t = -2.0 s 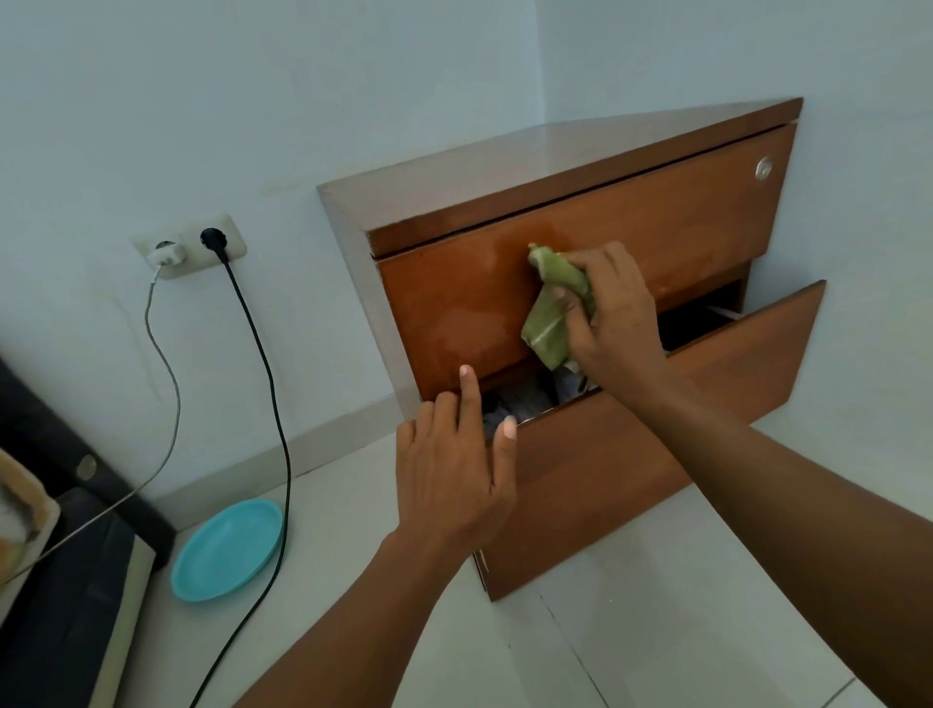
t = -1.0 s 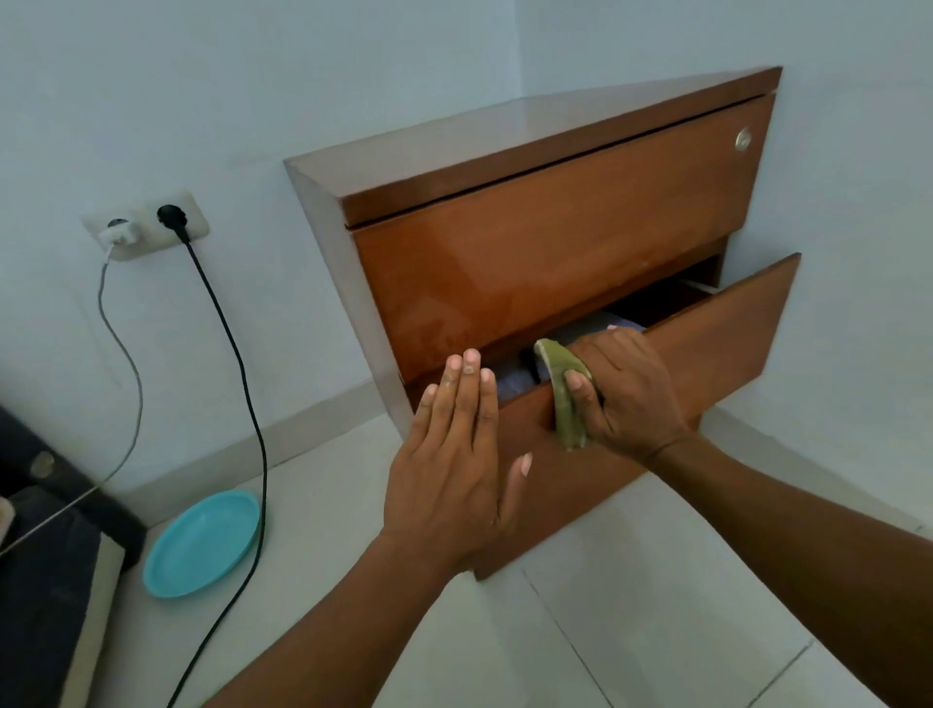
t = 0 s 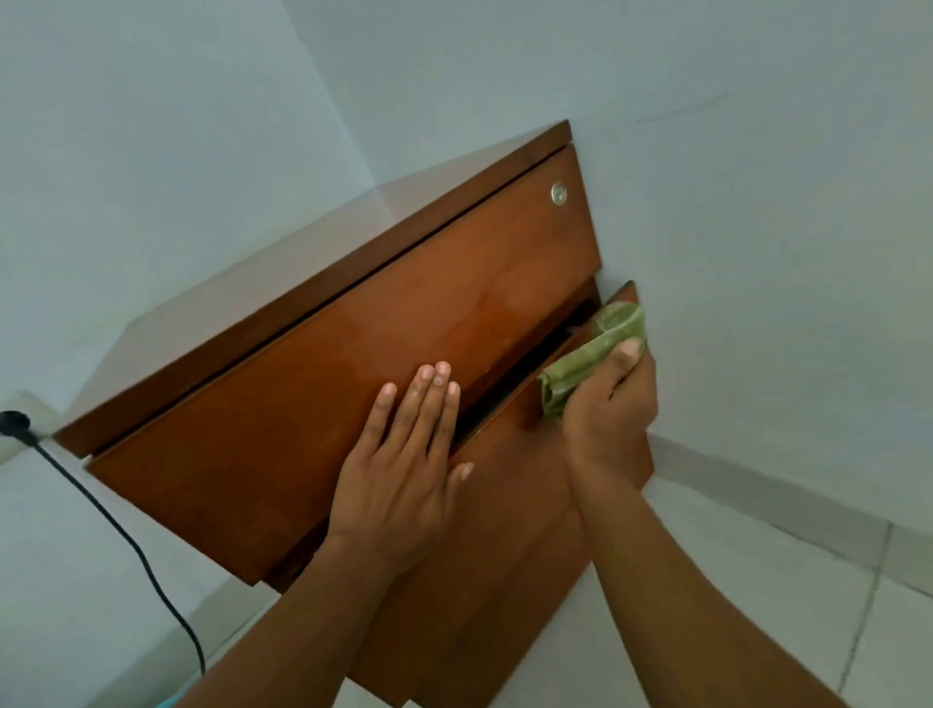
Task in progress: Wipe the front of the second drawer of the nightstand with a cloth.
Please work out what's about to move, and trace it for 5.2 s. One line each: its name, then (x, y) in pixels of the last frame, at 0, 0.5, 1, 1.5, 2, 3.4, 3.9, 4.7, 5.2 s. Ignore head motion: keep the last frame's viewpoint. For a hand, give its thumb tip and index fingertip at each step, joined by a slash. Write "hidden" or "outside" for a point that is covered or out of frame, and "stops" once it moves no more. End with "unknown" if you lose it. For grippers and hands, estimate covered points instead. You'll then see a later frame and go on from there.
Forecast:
green checked cloth: (590, 355) (435, 480) (555, 354) (505, 437) (501, 469) (564, 425) (609, 437) (625, 403) (520, 396)
brown wooden drawer: (503, 489) (480, 464) (473, 472) stops
left hand: (475, 456)/(447, 380) (432, 437)/(424, 361) (468, 391)/(488, 320) (462, 406)/(488, 339) (461, 446)/(487, 386) (456, 457)/(482, 396) (458, 455)/(483, 391) (459, 458)/(478, 392) (452, 618)/(467, 552)
right hand: (642, 345)/(617, 337) (437, 482)/(470, 436) (559, 354)/(586, 329) (532, 444)/(530, 418) (496, 476)/(535, 446) (561, 429)/(596, 413) (633, 442)/(633, 435) (646, 408)/(634, 410) (509, 403)/(532, 366)

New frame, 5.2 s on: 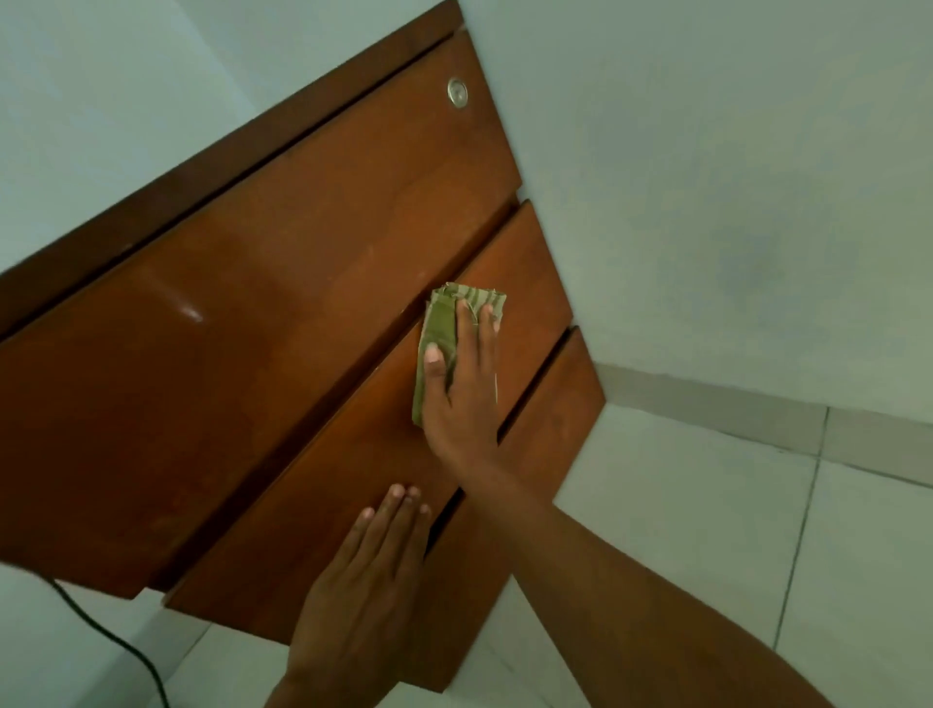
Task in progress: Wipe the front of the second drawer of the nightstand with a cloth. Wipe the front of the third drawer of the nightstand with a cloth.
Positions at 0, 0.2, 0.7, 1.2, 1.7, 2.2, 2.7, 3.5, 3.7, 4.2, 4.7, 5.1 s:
green checked cloth: (449, 336) (467, 339) (390, 402) (405, 401) (380, 435) (382, 438) (387, 465) (472, 534) (507, 476) (567, 361) (568, 488) (551, 470)
brown wooden drawer: (496, 511) (496, 511) (496, 511) (496, 511) (476, 529) (503, 516) (518, 517) stops
left hand: (407, 587)/(418, 515) (419, 592)/(424, 517) (458, 621)/(431, 547) (444, 686)/(407, 615) (456, 649)/(372, 597) (460, 641)/(370, 589) (387, 671)/(335, 602) (406, 619)/(360, 557) (445, 551)/(397, 488) (501, 391)/(482, 315) (484, 392)/(487, 329) (492, 412)/(494, 347)
right hand: (437, 344)/(459, 300) (453, 350)/(481, 306) (382, 436)/(392, 374) (395, 433)/(408, 371) (370, 478)/(379, 411) (375, 478)/(372, 420) (426, 482)/(388, 455) (481, 533)/(472, 506) (517, 474)/(503, 448) (581, 363)/(572, 345) (600, 489)/(581, 476) (542, 483)/(568, 462)

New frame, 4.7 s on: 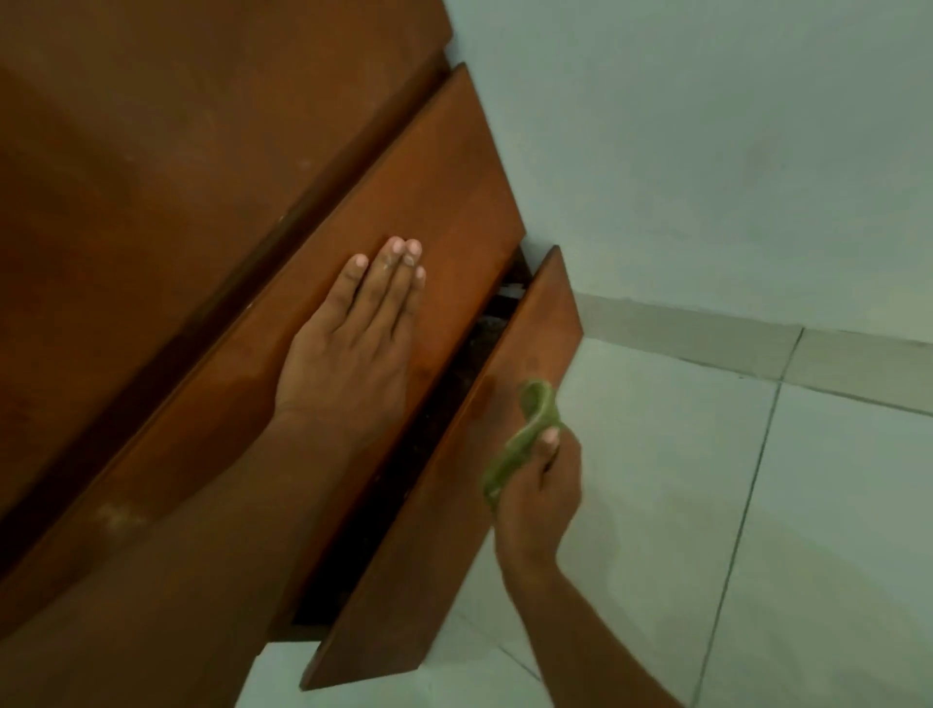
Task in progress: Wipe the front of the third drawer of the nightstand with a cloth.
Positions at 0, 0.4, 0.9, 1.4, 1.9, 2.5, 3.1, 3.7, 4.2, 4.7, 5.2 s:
green checked cloth: (522, 438) (503, 416) (480, 465) (453, 426) (551, 312) (438, 506) (564, 363) (471, 465) (548, 360) (552, 326) (414, 188)
brown wooden drawer: (464, 479) (464, 479) (463, 481) (439, 466) stops
left hand: (414, 332)/(415, 250) (426, 358)/(426, 274) (424, 354)/(430, 273) (441, 366)/(433, 280) (436, 370)/(437, 284) (436, 372)/(435, 289) (437, 371)/(442, 287) (435, 371)/(436, 293) (434, 371)/(439, 297) (395, 384)/(406, 356) (152, 341)/(178, 328)
right hand: (557, 438)/(536, 422) (493, 433)/(522, 405) (502, 453)/(496, 446) (435, 442)/(474, 406) (553, 323)/(558, 317) (427, 506)/(467, 478) (581, 353)/(571, 352) (457, 472)/(490, 449) (556, 331)/(563, 337) (510, 292)/(519, 297) (299, 151)/(344, 152)

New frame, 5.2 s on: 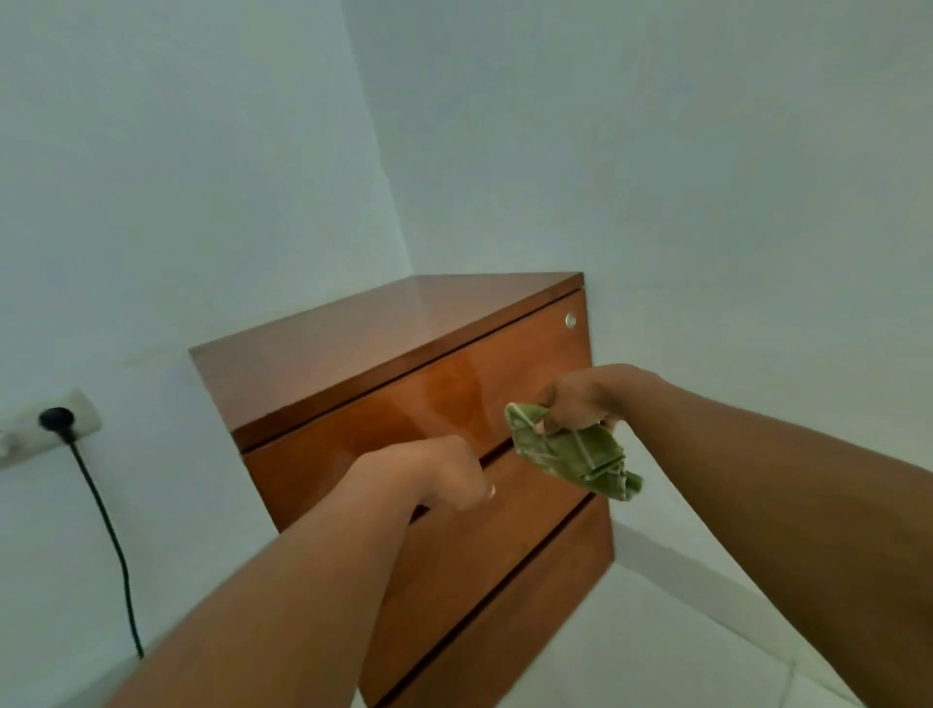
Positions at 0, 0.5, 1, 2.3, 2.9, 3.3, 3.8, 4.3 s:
green checked cloth: (574, 453) (555, 409) (539, 416) outside outside (441, 101) (466, 242) (456, 269)
left hand: (491, 486)/(473, 479) (453, 436)/(443, 423) (432, 407)/(420, 413) outside outside (338, 78)/(342, 110) (390, 236)/(389, 264) (410, 267)/(397, 302)
right hand: (538, 428)/(544, 425) (519, 385)/(519, 391) (505, 387)/(506, 397) outside outside (414, 94)/(419, 115) (455, 234)/(455, 248) (463, 264)/(460, 280)

